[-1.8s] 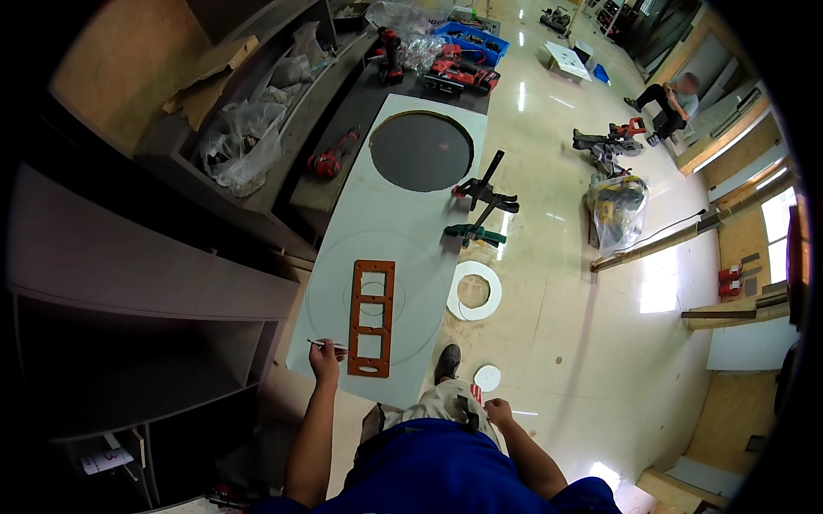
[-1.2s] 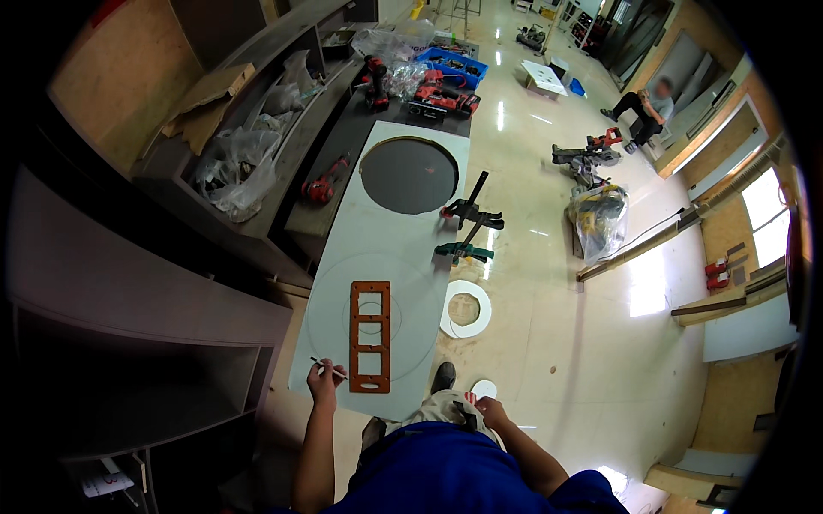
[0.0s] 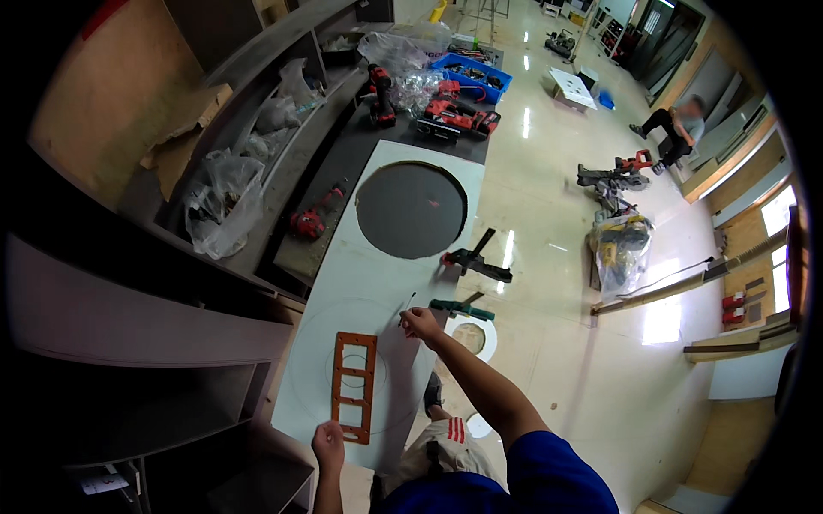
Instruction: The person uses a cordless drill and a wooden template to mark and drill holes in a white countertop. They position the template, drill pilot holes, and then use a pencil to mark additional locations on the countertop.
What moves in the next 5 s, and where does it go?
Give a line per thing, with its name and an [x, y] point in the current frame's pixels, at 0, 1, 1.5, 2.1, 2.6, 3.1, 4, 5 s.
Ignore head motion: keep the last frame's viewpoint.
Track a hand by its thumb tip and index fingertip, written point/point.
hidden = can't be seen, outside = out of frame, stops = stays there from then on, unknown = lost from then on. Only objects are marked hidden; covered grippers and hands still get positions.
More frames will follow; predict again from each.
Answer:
white pencil: [406, 310] [319, 260] [308, 252] [304, 246] stops
red cordless drill: [314, 217] [314, 217] [314, 217] [314, 217] [314, 217] [314, 217] [313, 216] [324, 321]
left hand: [340, 426]/[337, 423] [354, 497]/[353, 494] [384, 509]/[387, 506] [343, 491]/[342, 489] [372, 510]/[372, 508] [357, 501]/[357, 498] [397, 511]/[395, 508] [350, 434]/[342, 427]
right hand: [403, 313]/[403, 322] [310, 268]/[311, 274] [306, 258]/[309, 265] outside outside unknown

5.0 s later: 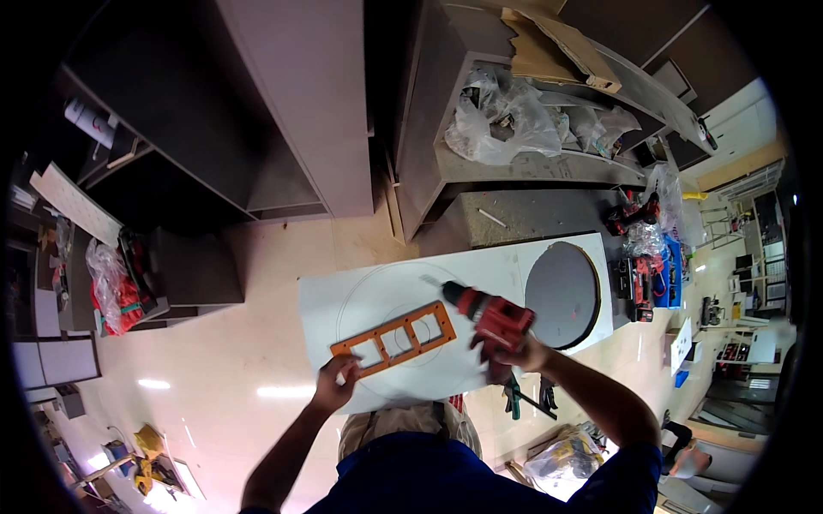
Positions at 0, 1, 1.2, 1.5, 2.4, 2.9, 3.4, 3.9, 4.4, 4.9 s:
red cordless drill: [496, 324] [451, 352] [454, 352] [454, 352] [453, 347] stops
left hand: [353, 368]/[356, 357] [385, 372]/[372, 335] [386, 372]/[372, 334] unknown
right hand: [493, 358]/[480, 332] [444, 371]/[444, 362] [448, 371]/[449, 364] [449, 370]/[451, 366] [450, 371]/[450, 357] [450, 367]/[452, 351] stops

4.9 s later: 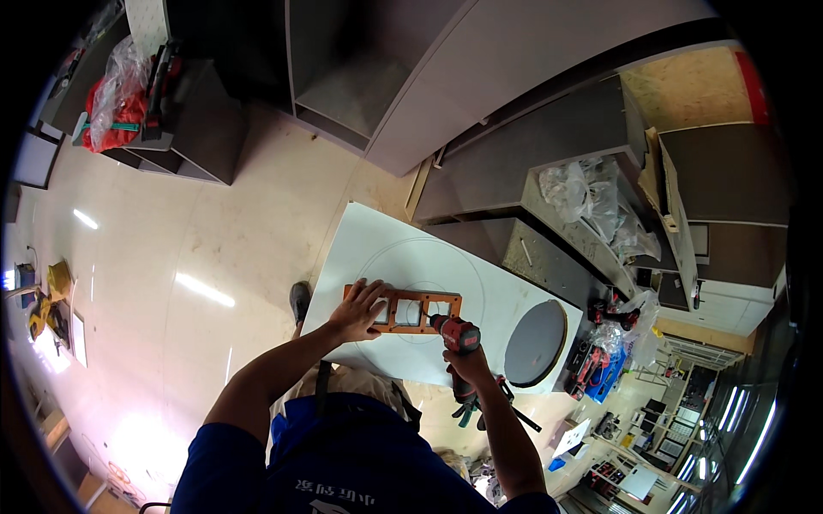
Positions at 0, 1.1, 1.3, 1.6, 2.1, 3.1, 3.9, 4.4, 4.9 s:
orange template with square cutouts: [404, 311] [397, 300] [434, 292] [522, 278] [549, 257] [543, 262] stops
red cordless drill: [459, 341] [445, 356] [441, 358] [437, 378] [418, 395] [562, 347] [564, 286] [560, 293] [560, 293]
left hand: [378, 333]/[382, 300] [353, 326]/[350, 306] [384, 316]/[391, 294] [481, 287]/[500, 265] [526, 258]/[538, 244] [519, 314]/[530, 303] [410, 309]/[421, 287] [390, 297]/[407, 280] [397, 293]/[409, 285]
right hand: [445, 355]/[449, 347] [441, 367]/[457, 356] [437, 372]/[458, 362] [431, 394]/[441, 384] [412, 413]/[425, 399] [561, 359]/[577, 349] [564, 300]/[570, 293] [562, 376]/[563, 376] [568, 370]/[564, 375]

